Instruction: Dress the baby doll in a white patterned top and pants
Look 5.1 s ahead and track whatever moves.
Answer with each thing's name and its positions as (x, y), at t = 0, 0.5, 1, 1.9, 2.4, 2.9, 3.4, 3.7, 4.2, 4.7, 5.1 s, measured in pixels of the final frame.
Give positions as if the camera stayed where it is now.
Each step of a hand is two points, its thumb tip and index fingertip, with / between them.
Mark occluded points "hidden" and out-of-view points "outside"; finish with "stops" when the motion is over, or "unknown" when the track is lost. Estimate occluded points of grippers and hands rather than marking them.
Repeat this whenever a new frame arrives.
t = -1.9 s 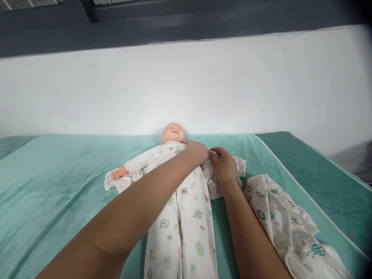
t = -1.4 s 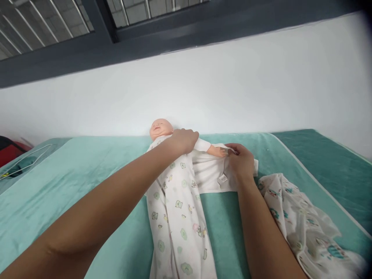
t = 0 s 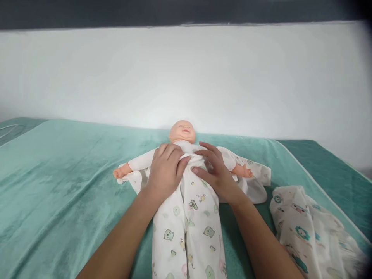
white pants with pale green print: (188, 213) (190, 236) outside outside outside outside outside outside outside outside outside
left hand: (187, 157)/(185, 160) (185, 159)/(176, 172) (157, 185)/(158, 186) (152, 190)/(157, 180) (162, 214)/(156, 196) (157, 204)/(155, 193) (165, 239)/(157, 214) (162, 236)/(150, 238) (158, 210)/(157, 199) (160, 218)/(158, 206) (164, 221)/(157, 218)
right hand: (193, 169)/(195, 155) (194, 167)/(208, 177) (205, 185)/(211, 190) (203, 191)/(207, 197) (199, 227)/(207, 210) (211, 213)/(209, 212) (201, 252)/(209, 226) (208, 247)/(218, 251) (212, 224)/(207, 209) (208, 230)/(204, 216) (207, 266)/(206, 260)

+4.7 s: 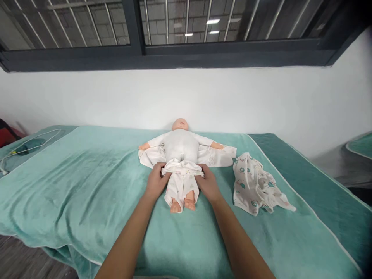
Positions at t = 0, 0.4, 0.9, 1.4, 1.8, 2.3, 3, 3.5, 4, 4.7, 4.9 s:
white pants with pale green print: (182, 182) (183, 184) (182, 184) (182, 185) (181, 188) (187, 197) (181, 250) (176, 225) outside (168, 246) (168, 239)
left hand: (170, 170)/(168, 166) (172, 173)/(168, 173) (171, 172)/(168, 169) (169, 173)/(168, 170) (172, 188)/(170, 187) (180, 205)/(176, 195) (130, 246)/(169, 225) outside unknown
right hand: (196, 173)/(194, 168) (194, 183)/(194, 184) (193, 205)/(190, 176) (189, 218)/(194, 177) (188, 212)/(194, 185) (189, 206)/(196, 200) (203, 212)/(201, 216) unknown

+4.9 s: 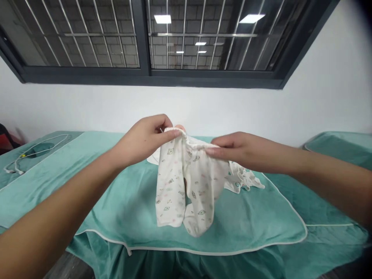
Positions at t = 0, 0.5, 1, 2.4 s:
baby doll: (183, 133) (183, 133) (183, 133) (134, 137)
white pants with pale green print: (189, 178) (189, 151) (159, 188) (157, 180)
left hand: (181, 131)/(172, 135) (188, 160)/(185, 154) (168, 164)/(162, 159) (126, 141)/(128, 148)
right hand: (208, 152)/(217, 165) (200, 116)/(200, 117) (182, 167)/(181, 168) (142, 129)/(145, 129)

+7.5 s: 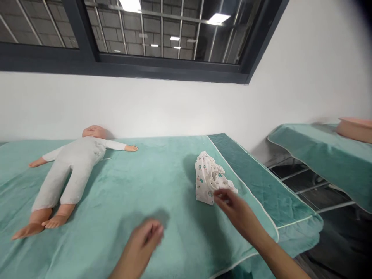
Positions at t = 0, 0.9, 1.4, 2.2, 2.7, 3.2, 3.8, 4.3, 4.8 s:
white top with teal print: (209, 178) (177, 182) (166, 183) (165, 183) (159, 185) (156, 186) (133, 191) (154, 182) (158, 198)
white pants with teal print: hidden (204, 177) (209, 171) (249, 170) (211, 177) (222, 176) (230, 185) stops
left hand: (162, 228)/(163, 239) (160, 170)/(159, 168) (143, 168)/(141, 167) (137, 167)/(137, 164) (128, 168)/(130, 168) (126, 167)/(126, 168) (126, 163)/(124, 159) (104, 166)/(107, 160) (144, 177)/(146, 172)
right hand: (214, 196)/(212, 196) (170, 174)/(168, 166) (211, 160)/(212, 154) (244, 163)/(252, 156) (205, 179)/(210, 168) (210, 175)/(221, 161) (160, 159)/(151, 154) (208, 158)/(200, 149) (167, 178)/(161, 169)

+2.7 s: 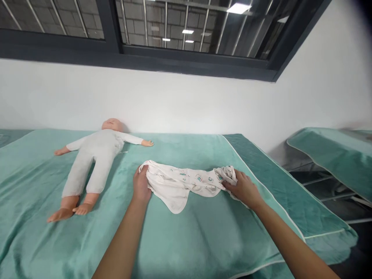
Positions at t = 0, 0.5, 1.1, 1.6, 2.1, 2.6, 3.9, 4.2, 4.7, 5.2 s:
white top with teal print: (180, 184) (177, 184) (167, 189) (186, 181) (178, 196) (178, 191) (176, 171) stops
white pants with teal print: (228, 178) (242, 179) (251, 188) stops
left hand: (150, 164)/(150, 164) (147, 163)/(146, 164) (162, 160)/(161, 156) (137, 161)/(139, 155) (164, 174)/(165, 169) (170, 171)/(165, 166) (170, 156)/(164, 150) unknown
right hand: (224, 181)/(229, 170) (232, 177)/(244, 163) (188, 158)/(179, 152) (241, 161)/(231, 150) (187, 177)/(181, 167) (183, 169)/(190, 160) (181, 155)/(188, 149) (180, 158)/(179, 153) (176, 160)/(179, 153) (204, 157)/(200, 153)

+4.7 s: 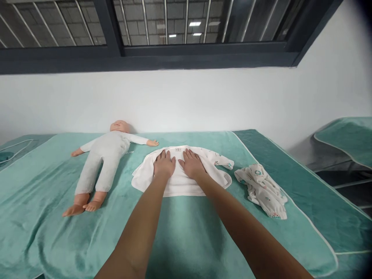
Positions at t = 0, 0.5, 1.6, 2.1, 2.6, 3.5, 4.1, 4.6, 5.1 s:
left hand: (174, 156)/(169, 150) (173, 157)/(169, 150) (173, 156)/(169, 151) (168, 156)/(171, 151) (139, 168)/(137, 169) (138, 166)/(139, 164) (148, 181)/(155, 176) (146, 183)/(149, 183) (145, 178)/(145, 188)
right hand: (180, 159)/(184, 152) (209, 157)/(205, 153) (182, 156)/(181, 149) (177, 159)/(181, 152) (178, 160)/(180, 153) (173, 163)/(172, 157) (173, 163)/(172, 157) (171, 165)/(171, 157) (164, 164)/(168, 156)

